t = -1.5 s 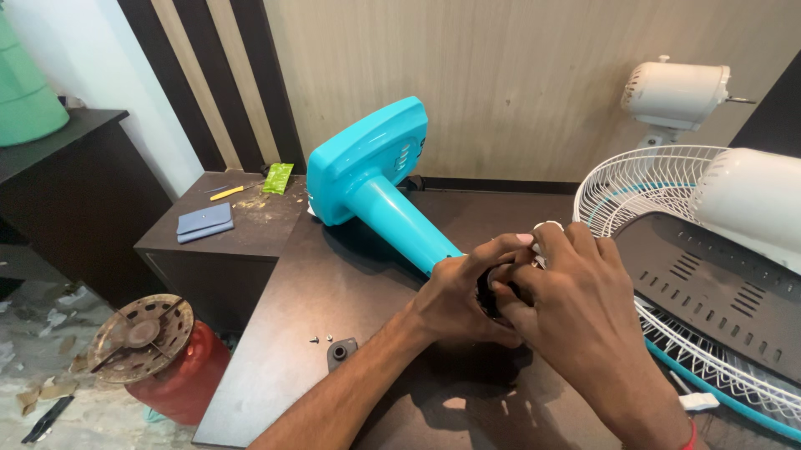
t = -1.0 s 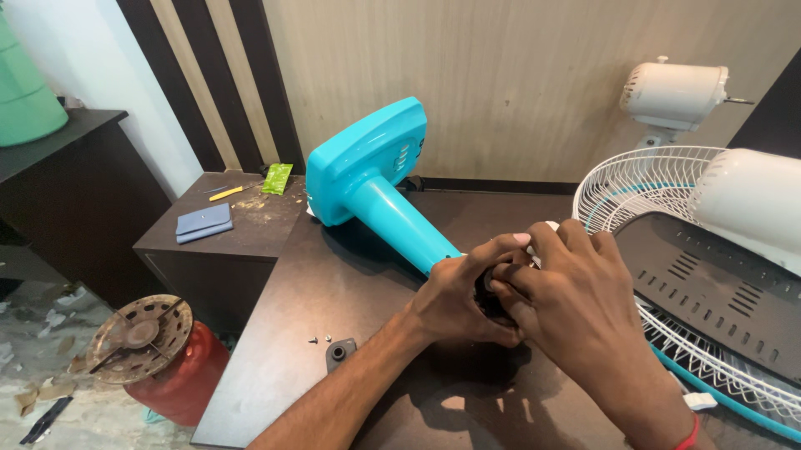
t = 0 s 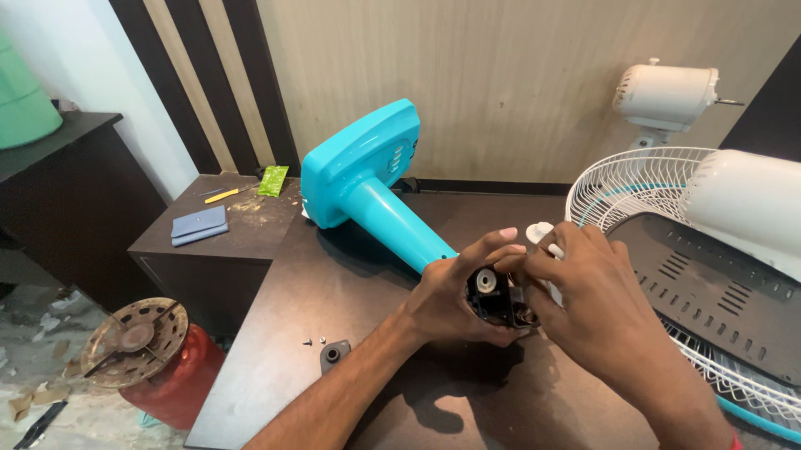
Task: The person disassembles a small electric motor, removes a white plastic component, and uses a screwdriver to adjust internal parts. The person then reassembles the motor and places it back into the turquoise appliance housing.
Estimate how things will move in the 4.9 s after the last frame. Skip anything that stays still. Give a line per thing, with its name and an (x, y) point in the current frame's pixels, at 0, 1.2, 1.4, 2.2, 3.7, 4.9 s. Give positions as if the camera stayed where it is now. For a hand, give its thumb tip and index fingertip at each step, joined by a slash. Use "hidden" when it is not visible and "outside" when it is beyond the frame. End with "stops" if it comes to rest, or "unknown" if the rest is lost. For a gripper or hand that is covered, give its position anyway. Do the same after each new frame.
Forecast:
small metal electric fan motor: (511, 295) (528, 289) (527, 289) (527, 290) (515, 294) (512, 292)
white plastic gear pin: (554, 250) (659, 246) (643, 250) (627, 241) hidden (498, 282)
left hand: (516, 336)/(504, 229) (515, 335)/(506, 229) (514, 333)/(507, 238) (517, 334)/(509, 244) (514, 336)/(502, 238) (512, 341)/(509, 241)
right hand: (518, 292)/(508, 274) (613, 307)/(603, 267) (595, 305)/(592, 265) (593, 294)/(588, 274) (531, 277)/(533, 269) (508, 299)/(516, 285)

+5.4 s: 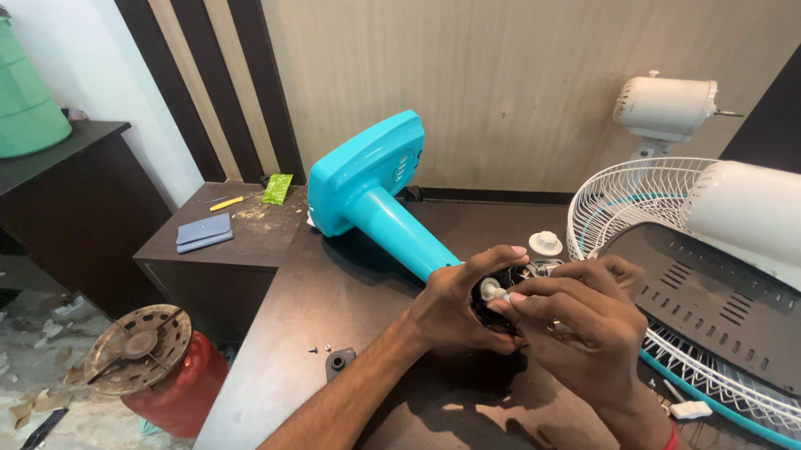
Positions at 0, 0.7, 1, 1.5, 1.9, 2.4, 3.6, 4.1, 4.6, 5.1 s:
small metal electric fan motor: (517, 300) (517, 301) (513, 303) (519, 305) (540, 306) (552, 302) (510, 354) (513, 351) (503, 344) (503, 344)
white plastic gear pin: (498, 294) (494, 291) (493, 293) (491, 294) (494, 297) (497, 294) (456, 345) (451, 343) stops
left hand: (516, 349)/(514, 250) (519, 343)/(512, 249) (514, 341)/(516, 250) (513, 347)/(514, 248) (518, 348)/(521, 255) (521, 337)/(521, 261) (477, 377)/(492, 317) (469, 376)/(490, 331) (451, 394)/(449, 327) (317, 372)/(286, 335)
right hand: (506, 315)/(517, 302) (504, 311)/(511, 306) (504, 310)/(514, 307) (534, 293)/(535, 272) (608, 346)/(623, 302) (686, 417)/(678, 369) (534, 378)/(503, 310) (535, 389)/(524, 333) (571, 348)/(582, 282) (501, 356)/(511, 324)

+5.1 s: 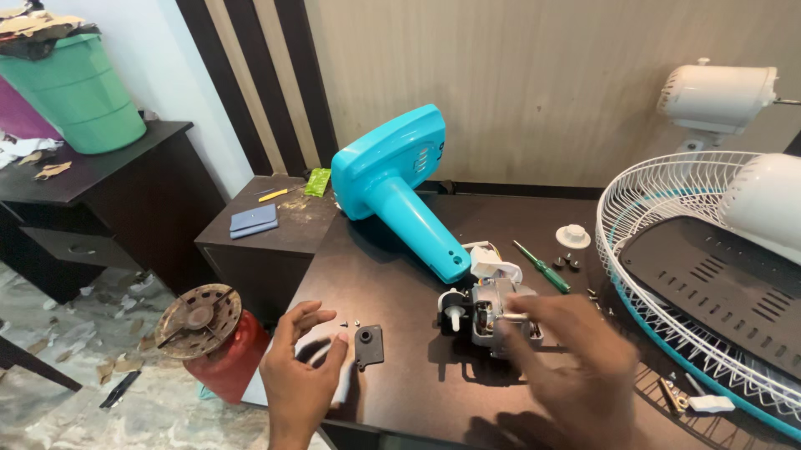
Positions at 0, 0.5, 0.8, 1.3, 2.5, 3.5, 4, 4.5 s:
black plastic gearbox cover: (369, 344) (373, 343) (376, 343) (459, 356) (460, 336) (456, 312) stops
left hand: (342, 338)/(317, 304) (348, 336)/(331, 311) (350, 336)/(337, 318) (384, 363)/(375, 345) (457, 363)/(445, 306) (450, 331)/(445, 310) (456, 329)/(439, 310) (453, 322)/(451, 298)
right hand: (503, 328)/(513, 298) (369, 371)/(377, 295) (375, 368)/(369, 314) (479, 359)/(473, 334) (476, 328)/(473, 307) (470, 318)/(471, 305) (472, 316)/(465, 292) (482, 317)/(464, 294)

